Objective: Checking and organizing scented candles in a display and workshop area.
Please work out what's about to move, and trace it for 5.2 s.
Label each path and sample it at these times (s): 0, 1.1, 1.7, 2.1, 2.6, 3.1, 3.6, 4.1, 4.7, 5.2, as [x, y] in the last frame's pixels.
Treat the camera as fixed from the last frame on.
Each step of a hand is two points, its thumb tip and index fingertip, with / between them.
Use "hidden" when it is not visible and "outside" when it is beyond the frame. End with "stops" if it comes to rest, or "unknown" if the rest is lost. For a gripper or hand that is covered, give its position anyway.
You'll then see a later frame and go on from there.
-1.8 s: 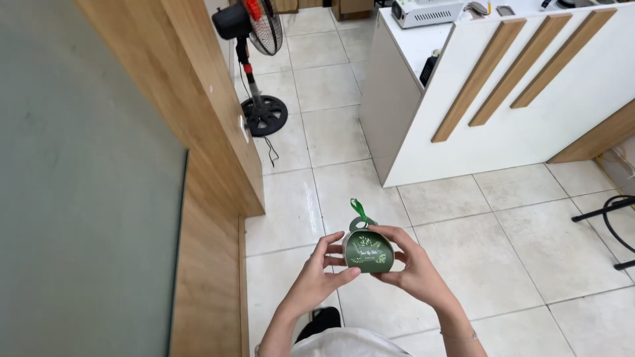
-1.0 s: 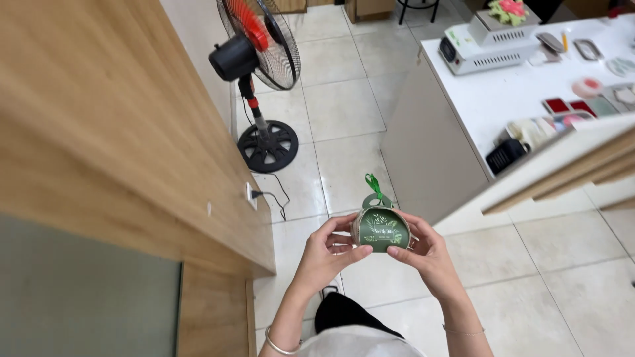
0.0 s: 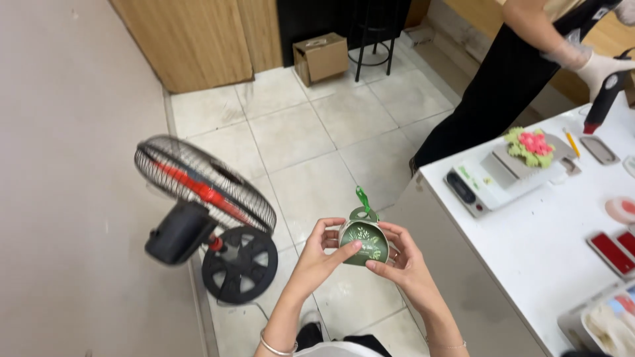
green gift box with ribbon: [364, 242] [388, 88] [405, 37] [431, 19] outside outside outside outside outside outside
left hand: [359, 245]/[345, 222] [393, 60]/[384, 54] [401, 4]/[397, 9] outside/[427, 1] outside outside outside outside outside outside
right hand: [368, 265]/[377, 225] [399, 63]/[398, 67] [418, 7]/[415, 12] outside outside outside outside outside outside outside

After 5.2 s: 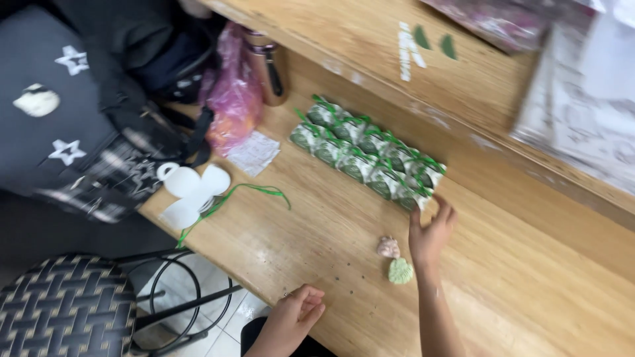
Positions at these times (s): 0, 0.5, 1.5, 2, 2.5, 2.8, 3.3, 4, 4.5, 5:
left hand: [321, 307]/[318, 300] [243, 356]/outside outside outside unknown
right hand: [415, 208]/[434, 195] [262, 297]/[261, 289] outside outside outside outside unknown

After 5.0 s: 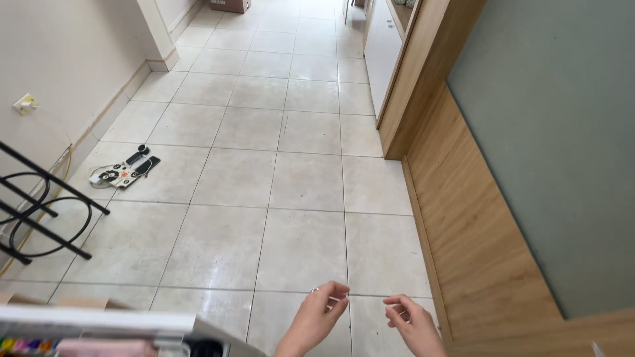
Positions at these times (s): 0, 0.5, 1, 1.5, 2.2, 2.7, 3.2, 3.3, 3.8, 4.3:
left hand: [345, 298]/[344, 293] [348, 190]/[346, 189] [345, 135]/[343, 134] [318, 71]/[319, 73] [321, 28]/[321, 31] [336, 16]/[336, 19] outside outside outside outside
right hand: [388, 309]/[386, 305] [382, 196]/[380, 196] [375, 140]/[373, 141] [347, 75]/[347, 78] [347, 31]/[346, 32] [357, 18]/[357, 20] [354, 5]/[354, 7] [354, 3]/[355, 6] [367, 4]/[368, 5] [389, 5]/[394, 1]

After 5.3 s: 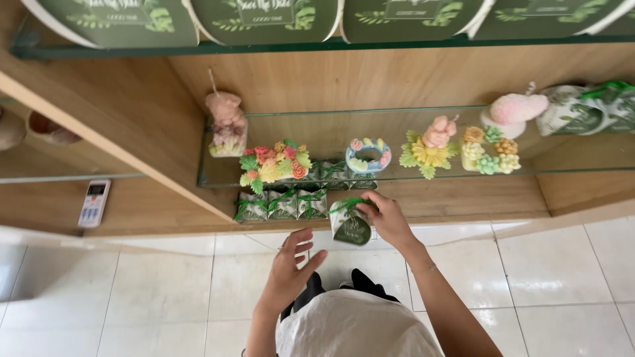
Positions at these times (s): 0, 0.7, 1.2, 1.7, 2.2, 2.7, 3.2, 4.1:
green gift box with ribbon: [350, 223] [378, 295] [407, 350] outside outside outside outside outside
left hand: [323, 255]/[310, 232] [358, 296]/[365, 258] [382, 345]/[389, 303] [446, 349]/[454, 324] outside outside outside outside
right hand: [360, 206]/[362, 201] [446, 304]/[428, 259] outside/[421, 323] outside/[495, 355] outside outside outside outside

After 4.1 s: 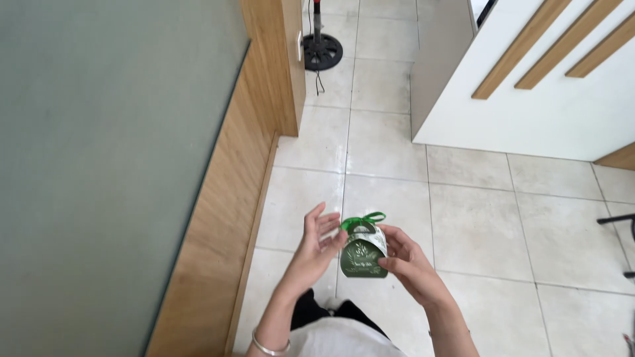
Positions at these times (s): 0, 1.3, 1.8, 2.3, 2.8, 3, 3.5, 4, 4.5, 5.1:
green gift box with ribbon: [364, 252] outside outside outside outside outside outside outside outside outside
left hand: [343, 233]/[324, 204] outside outside outside outside outside outside outside outside outside
right hand: [380, 263]/[372, 228] outside outside outside outside outside outside outside outside outside

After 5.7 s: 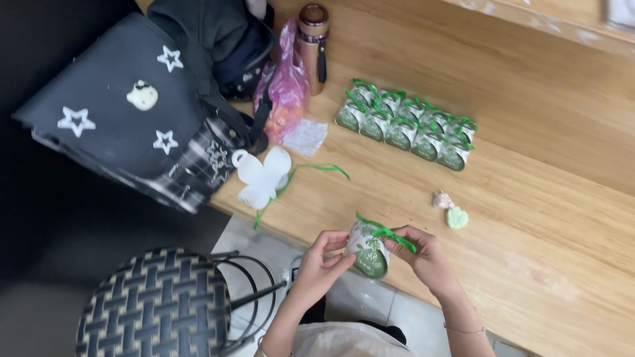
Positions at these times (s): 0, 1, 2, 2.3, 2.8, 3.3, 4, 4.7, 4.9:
green gift box with ribbon: [368, 251] [339, 124] [318, 138] [318, 138] [318, 138] [318, 138] hidden hidden hidden
left hand: [352, 257]/[346, 236] [272, 169]/[275, 165] [268, 161]/[273, 158] [258, 162]/[261, 157] [264, 256]/[264, 248] outside outside unknown
right hand: [388, 245]/[385, 241] [346, 128]/[348, 124] [339, 136]/[351, 125] [337, 180]/[342, 171] [306, 222]/[300, 216] [232, 326]/[227, 328] outside outside unknown

